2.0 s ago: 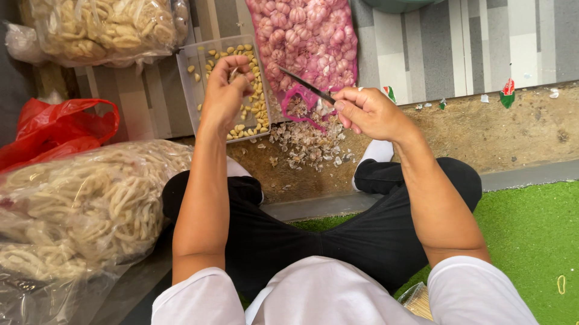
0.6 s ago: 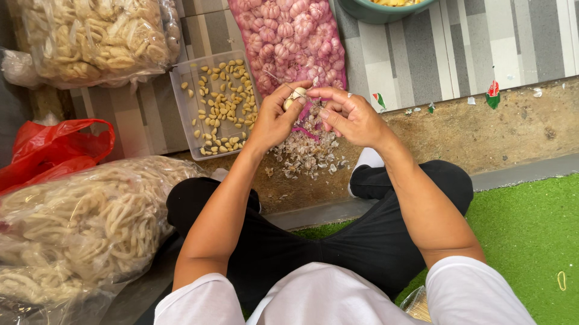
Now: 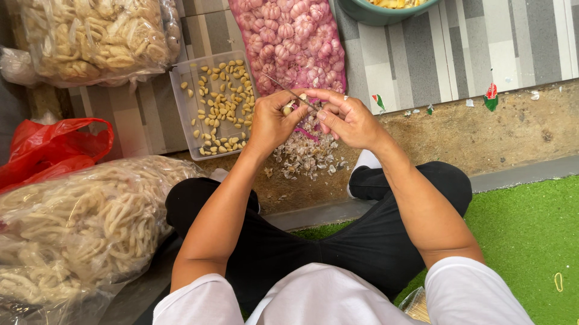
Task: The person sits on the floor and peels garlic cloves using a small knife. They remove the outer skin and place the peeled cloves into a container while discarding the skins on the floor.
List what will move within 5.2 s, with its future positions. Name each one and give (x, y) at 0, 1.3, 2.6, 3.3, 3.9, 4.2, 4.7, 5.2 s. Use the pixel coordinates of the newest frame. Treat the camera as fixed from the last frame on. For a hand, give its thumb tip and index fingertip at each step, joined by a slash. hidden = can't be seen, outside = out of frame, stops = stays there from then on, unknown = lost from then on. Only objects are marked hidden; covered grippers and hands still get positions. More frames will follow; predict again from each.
small knife: (302, 100) (304, 101) (313, 105) (313, 103) (307, 95) (301, 89) (304, 95) (305, 96)
partial garlic bulb: (291, 106) (281, 106) (275, 100) stops
left hand: (308, 107)/(307, 91) (305, 110)/(305, 94) (295, 99)/(292, 89) (296, 100)/(293, 89) (299, 101)/(297, 90) stops
right hand: (319, 114)/(306, 91) (323, 112)/(318, 112) (316, 112)/(307, 89) stops

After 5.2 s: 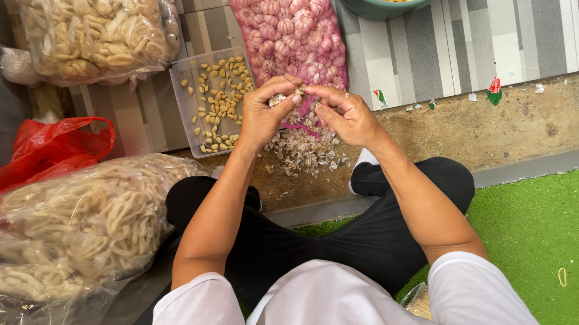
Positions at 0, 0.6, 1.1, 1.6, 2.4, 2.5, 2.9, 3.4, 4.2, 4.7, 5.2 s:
small knife: (305, 93) (318, 74) (299, 90) (304, 89) (301, 87) (301, 89) (312, 81) (304, 96) (302, 97) (302, 97) (307, 94)
right hand: (316, 111)/(306, 89) (326, 97)/(318, 72) (312, 109)/(305, 82) (317, 107)/(307, 86) (316, 108)/(306, 86) (316, 109)/(306, 87) (324, 102)/(315, 80) (316, 112)/(306, 88) stops

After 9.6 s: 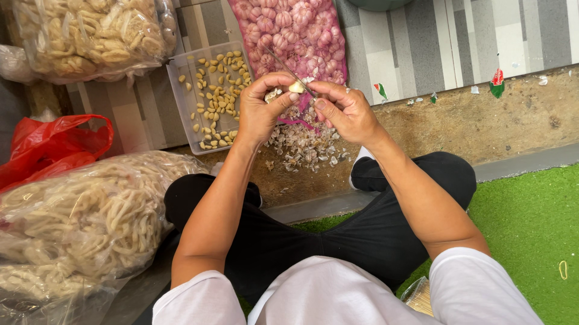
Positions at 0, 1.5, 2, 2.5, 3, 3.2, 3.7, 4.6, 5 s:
small knife: (304, 86) (304, 88) (302, 84) (302, 85) (303, 88) (303, 84) (304, 83) (305, 80) (317, 95)
left hand: (297, 97)/(292, 83) (299, 99)/(291, 66) (300, 98)/(288, 61) (300, 99)/(287, 61) (299, 98)/(286, 60) (299, 98)/(286, 59) (299, 96)/(281, 55) (274, 101)/(277, 89) (252, 74)/(255, 70)
right hand: (317, 104)/(308, 85) (313, 105)/(305, 84) (315, 105)/(306, 86) (314, 105)/(305, 86) (315, 105)/(307, 85) (315, 102)/(308, 85) (316, 103)/(307, 87) (317, 96)/(307, 85) (320, 144)/(327, 143)

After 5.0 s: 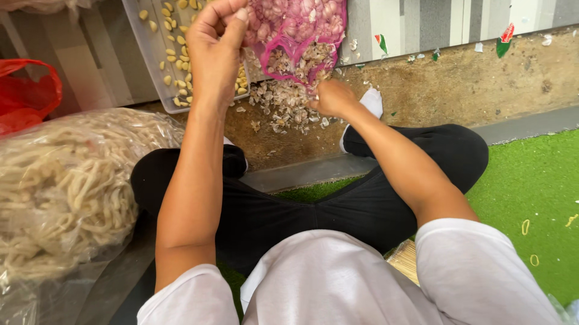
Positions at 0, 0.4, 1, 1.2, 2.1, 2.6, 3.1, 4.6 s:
small knife: (316, 48) (320, 60) (324, 72) (321, 73) (288, 74) (300, 61) (327, 38) (316, 62)
partial garlic bulb: hidden hidden hidden hidden (220, 20) (259, 41) (306, 62) hidden
left hand: (244, 14)/(248, 9) (234, 17)/(235, 8) (232, 28)/(230, 19) (231, 24)/(230, 14) (212, 11)/outside (269, 46)/(276, 24) (314, 73)/(316, 35) (289, 41)/(293, 16)
right hand: (313, 105)/(320, 103) (330, 85)/(325, 80) (323, 80)/(325, 69) (318, 85)/(321, 76) (286, 82)/(279, 86) (307, 74)/(292, 54) (315, 66)/(312, 52) (316, 89)/(307, 64)

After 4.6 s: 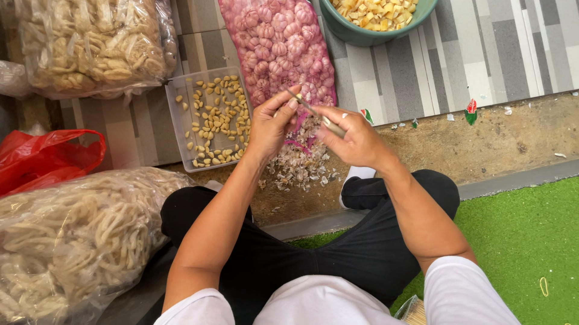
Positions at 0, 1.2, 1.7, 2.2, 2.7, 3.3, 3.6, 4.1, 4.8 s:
small knife: (317, 114) (305, 102) (312, 111) (309, 105) (310, 102) (309, 108) (306, 100) stops
left hand: (296, 103)/(299, 87) (301, 106)/(298, 99) (301, 106)/(300, 101) (300, 105)/(299, 95) (298, 105)/(298, 99) (298, 106)/(297, 95) (295, 105)/(298, 93) (292, 101)/(297, 98) (292, 103)/(295, 94)
right hand: (318, 133)/(310, 116) (313, 123)/(308, 98) (314, 124)/(308, 100) (316, 121)/(307, 101) stops

